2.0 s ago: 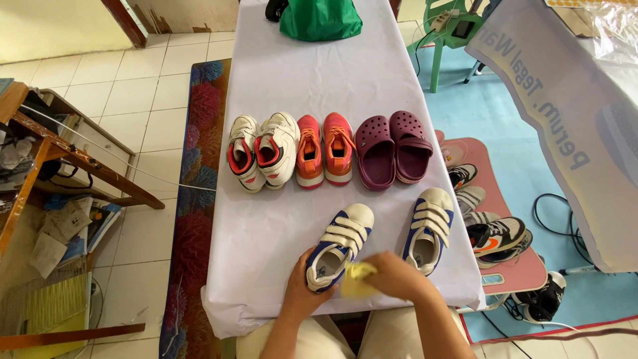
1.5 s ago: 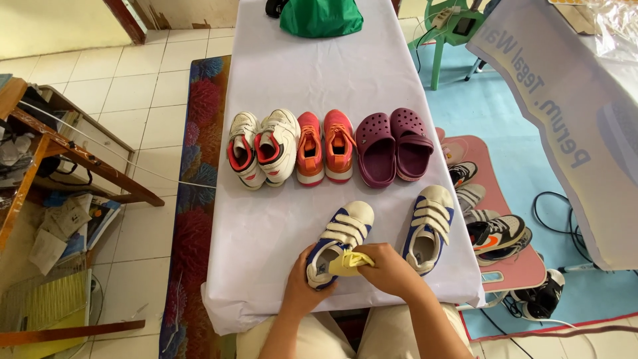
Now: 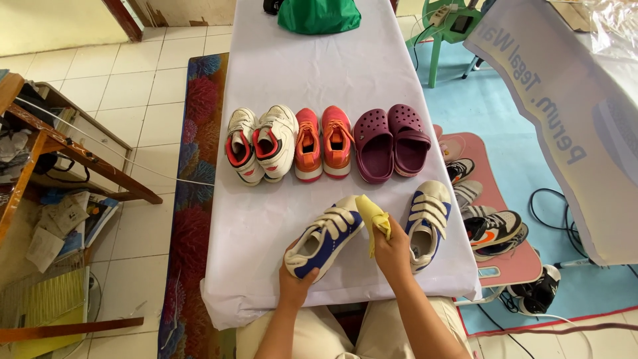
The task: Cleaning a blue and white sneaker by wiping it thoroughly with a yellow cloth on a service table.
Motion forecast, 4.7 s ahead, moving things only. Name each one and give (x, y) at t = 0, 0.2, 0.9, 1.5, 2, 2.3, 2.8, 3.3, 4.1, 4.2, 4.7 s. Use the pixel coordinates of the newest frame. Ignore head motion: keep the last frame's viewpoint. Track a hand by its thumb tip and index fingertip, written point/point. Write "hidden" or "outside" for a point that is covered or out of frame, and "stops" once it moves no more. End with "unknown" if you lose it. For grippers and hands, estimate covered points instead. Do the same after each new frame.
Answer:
yellow cloth: (373, 219) (366, 217) (304, 276) (333, 268) (367, 236) (371, 235) (356, 243) (343, 257) (341, 265) (345, 262) (370, 242)
left hand: (318, 266)/(301, 240) (314, 266)/(301, 242) (307, 259)/(303, 247) (316, 264)/(302, 242) (317, 268)/(306, 242) (324, 270)/(309, 240) (327, 269)/(309, 237) (308, 271)/(307, 236) (304, 263)/(282, 237) (300, 258)/(279, 239) (295, 257)/(285, 242)
right hand: (378, 226)/(379, 236) (372, 230)/(371, 207) (306, 289)/(296, 266) (327, 276)/(325, 258) (376, 248)/(371, 225) (377, 249)/(374, 224) (366, 254)/(361, 230) (351, 265)/(343, 244) (342, 267)/(339, 250) (346, 264)/(344, 248) (373, 249)/(372, 231)

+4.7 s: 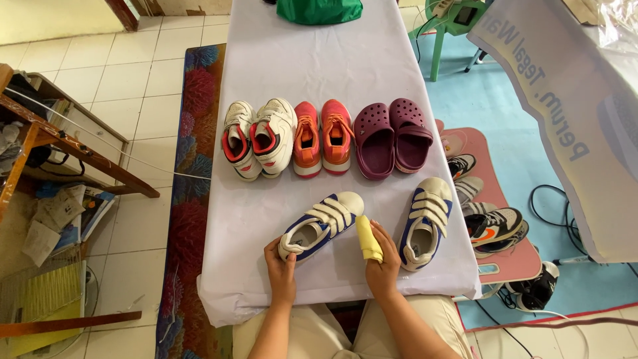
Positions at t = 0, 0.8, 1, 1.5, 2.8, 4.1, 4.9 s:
blue and white sneaker: (321, 225) (327, 229) (331, 233) (338, 244) (333, 239) stops
yellow cloth: (369, 239) (363, 240) (372, 238) (364, 243) (356, 242) (301, 265) (371, 234)
left hand: (292, 254)/(282, 238) (307, 264)/(291, 243) (313, 276)/(297, 241) (314, 270)/(304, 242) (310, 263)/(289, 233) (305, 255)/(290, 235) (310, 264)/(290, 234)
right hand: (372, 247)/(371, 228) (368, 251)/(365, 229) (375, 249)/(375, 227) (371, 247)/(366, 232) (362, 255)/(350, 232) (301, 277)/(284, 266) (373, 238)/(365, 225)

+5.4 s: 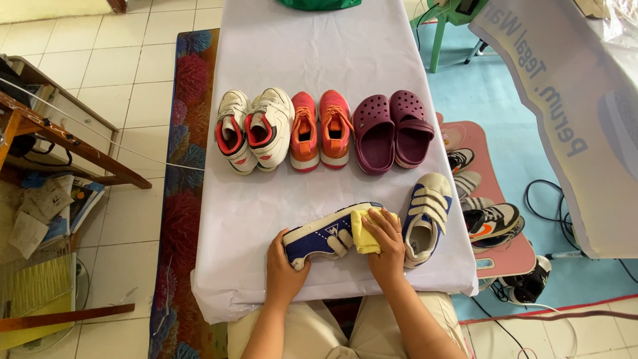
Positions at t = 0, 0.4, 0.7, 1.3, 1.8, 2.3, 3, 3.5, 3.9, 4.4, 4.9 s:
yellow cloth: (369, 230) (369, 231) (369, 231) (366, 230) (370, 225) (365, 225) (320, 242) (354, 224) (375, 212) (378, 218) (377, 220)
right hand: (370, 234)/(363, 221) (368, 233)/(363, 221) (368, 234)/(364, 220) (376, 246)/(365, 219) (379, 239)/(378, 212) (376, 245)/(368, 211) (316, 257)/(302, 238) (353, 230)/(344, 214) (384, 224)/(379, 197) (378, 234)/(389, 208) (380, 234)/(388, 208)

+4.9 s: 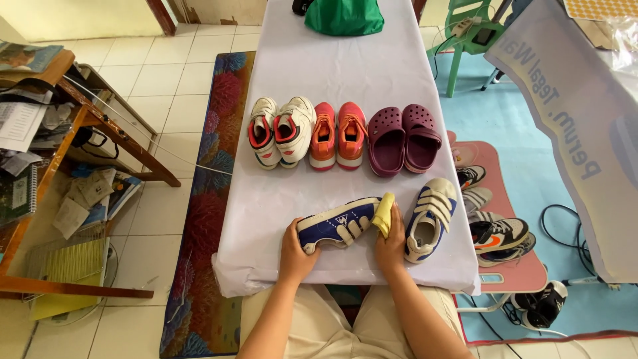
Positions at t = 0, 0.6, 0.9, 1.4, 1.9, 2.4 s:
blue and white sneaker: (340, 224) (339, 224) (340, 222) (338, 209) stops
left hand: (318, 247)/(300, 219) (317, 247)/(299, 219) (321, 250)/(300, 212) (312, 228)/(299, 212) (304, 211)/(299, 208) (318, 228)/(297, 206)
right hand: (386, 228)/(395, 203) (384, 229)/(394, 204) (386, 235)/(393, 204) (386, 224)/(388, 203) (386, 226)/(384, 204) (384, 224)/(381, 206)

